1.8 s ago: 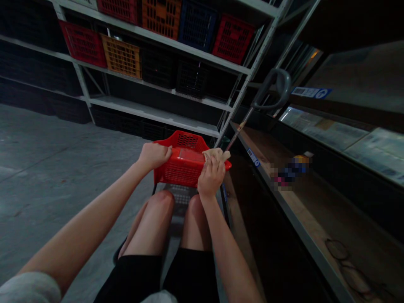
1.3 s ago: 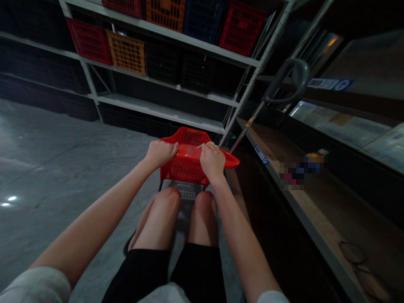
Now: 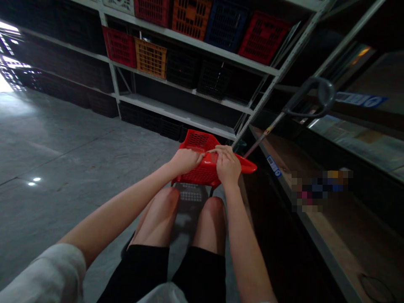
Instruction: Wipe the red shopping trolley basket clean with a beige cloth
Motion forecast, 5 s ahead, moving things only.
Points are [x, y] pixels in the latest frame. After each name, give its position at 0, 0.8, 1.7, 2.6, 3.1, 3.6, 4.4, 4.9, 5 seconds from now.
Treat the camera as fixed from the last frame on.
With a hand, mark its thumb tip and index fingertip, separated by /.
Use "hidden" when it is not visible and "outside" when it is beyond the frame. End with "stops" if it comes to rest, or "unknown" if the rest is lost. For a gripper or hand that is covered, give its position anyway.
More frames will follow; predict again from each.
red shopping trolley: [202, 162] [206, 162] [207, 168] [201, 174] [200, 170] [197, 169] stops
beige cloth: [218, 151] [248, 157] [252, 173] [237, 188] [204, 201] [206, 201] [195, 214] [203, 211] [198, 218]
left hand: [202, 155]/[196, 160] [220, 163]/[219, 173] [219, 169]/[222, 175] [211, 173]/[205, 177] [204, 169]/[196, 175] [204, 169]/[196, 174] [201, 167]/[194, 172] stops
right hand: [222, 154]/[217, 150] [250, 159]/[242, 155] [261, 187]/[250, 174] [234, 200]/[229, 188] [207, 205]/[205, 199] [207, 208]/[202, 203] [196, 220]/[191, 220] [203, 214]/[201, 215] [198, 218]/[196, 220]

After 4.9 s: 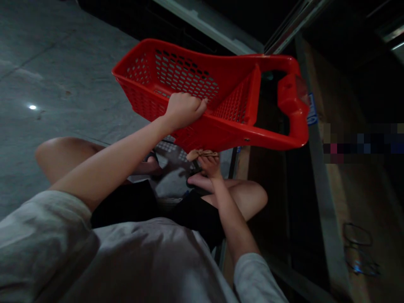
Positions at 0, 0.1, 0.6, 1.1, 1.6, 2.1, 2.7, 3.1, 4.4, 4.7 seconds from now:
red shopping trolley: [196, 99] [197, 102] [194, 99] [191, 101] [192, 102] [204, 96] [207, 94] [204, 93] [205, 93] [207, 94]
beige cloth: [202, 155] [196, 161] [205, 150] [281, 114] [223, 108] [201, 107] [210, 109] [206, 109] [187, 106] [208, 110]
left hand: [206, 99]/[195, 108] [206, 99]/[195, 108] [205, 99]/[193, 110] [210, 103]/[198, 114] [182, 99]/[172, 107] [164, 94]/[154, 104] [173, 96]/[168, 105] [163, 97]/[158, 103] [156, 90]/[154, 104] [158, 92]/[156, 102]
right hand: [202, 158]/[199, 158] [196, 161]/[194, 161] [201, 155]/[196, 154] [261, 129]/[255, 125] [224, 125]/[221, 111] [202, 112]/[207, 104] [213, 109]/[214, 110] [213, 110]/[213, 110] [177, 108]/[175, 106] [208, 114]/[204, 110]

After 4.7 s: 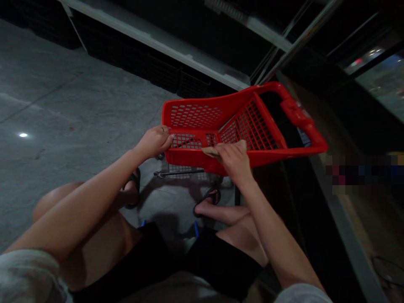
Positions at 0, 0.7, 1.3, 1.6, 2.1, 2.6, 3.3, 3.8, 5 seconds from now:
red shopping trolley: [218, 135] [220, 134] [218, 132] [221, 133] [223, 131] [224, 129] [225, 131] [225, 132] [215, 131]
beige cloth: [221, 150] [231, 159] [232, 158] [278, 145] [229, 156] [195, 167] [199, 161] [184, 170] [279, 143]
left hand: [173, 137]/[169, 143] [193, 149]/[182, 151] [191, 148]/[179, 150] [191, 150]/[180, 151] [192, 149]/[182, 150] [193, 148]/[184, 151] [183, 141]/[174, 150] [184, 143]/[173, 153] [192, 145]/[184, 148]
right hand: [221, 154]/[216, 149] [233, 164]/[234, 157] [227, 161]/[234, 158] [264, 150]/[271, 147] [221, 155]/[226, 153] [180, 163]/[182, 161] [188, 163]/[193, 158] [178, 173]/[180, 166] [281, 146]/[287, 146]

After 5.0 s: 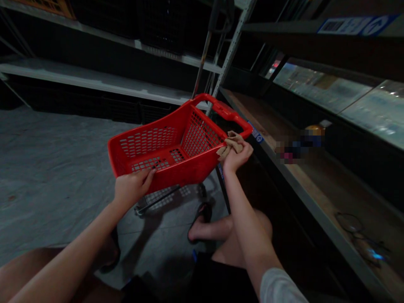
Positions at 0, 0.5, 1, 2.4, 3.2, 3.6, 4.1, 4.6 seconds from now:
red shopping trolley: [174, 151] [173, 151] [174, 149] [175, 149] [174, 143] [179, 144] [181, 140] [179, 139]
beige cloth: [231, 145] [226, 150] hidden [176, 187] [178, 176] [186, 170] [190, 191] [189, 184]
left hand: [153, 172]/[148, 177] [153, 170]/[147, 177] [156, 171]/[151, 178] [154, 168]/[159, 169] [152, 172]/[150, 173] [154, 174]/[154, 173] [165, 174]/[165, 172] [159, 174]/[165, 169]
right hand: [233, 146]/[237, 145] [223, 155]/[225, 152] unknown

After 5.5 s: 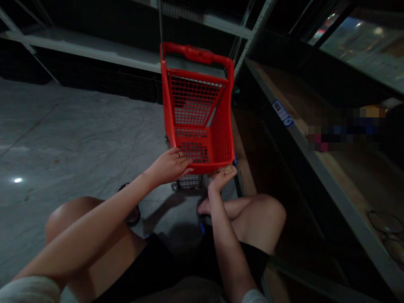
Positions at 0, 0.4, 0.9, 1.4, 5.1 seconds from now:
red shopping trolley: [197, 122] [192, 126] [176, 118] [158, 119] [132, 135]
beige cloth: [226, 173] [218, 179] hidden hidden hidden
left hand: [191, 168]/[190, 163] [202, 177]/[197, 176] [201, 177]/[195, 177] [174, 151]/[173, 151] [194, 168]/[194, 161]
right hand: [223, 172]/[229, 168] [212, 179]/[218, 176] unknown

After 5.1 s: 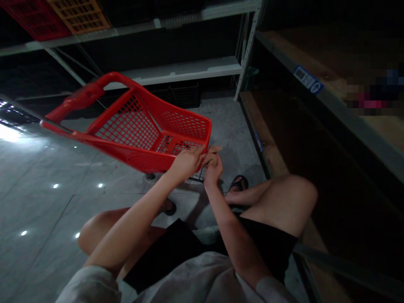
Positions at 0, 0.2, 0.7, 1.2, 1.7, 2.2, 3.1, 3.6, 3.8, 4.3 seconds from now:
red shopping trolley: [148, 135] [149, 133] [151, 132] [155, 136] [160, 139] [173, 148] [181, 152] [182, 155] [183, 153] [180, 156]
beige cloth: hidden [215, 142] [212, 141] [213, 151] [209, 160] [220, 169] [228, 161] [214, 172] [215, 161] [202, 170]
left hand: [201, 155]/[202, 150] [174, 143]/[172, 143] [159, 144]/[154, 148] [173, 147]/[167, 150] [177, 150]/[171, 154] [202, 160]/[193, 162] [210, 164]/[202, 164] [170, 168]/[164, 170] [165, 169]/[155, 174] [170, 169]/[160, 172]

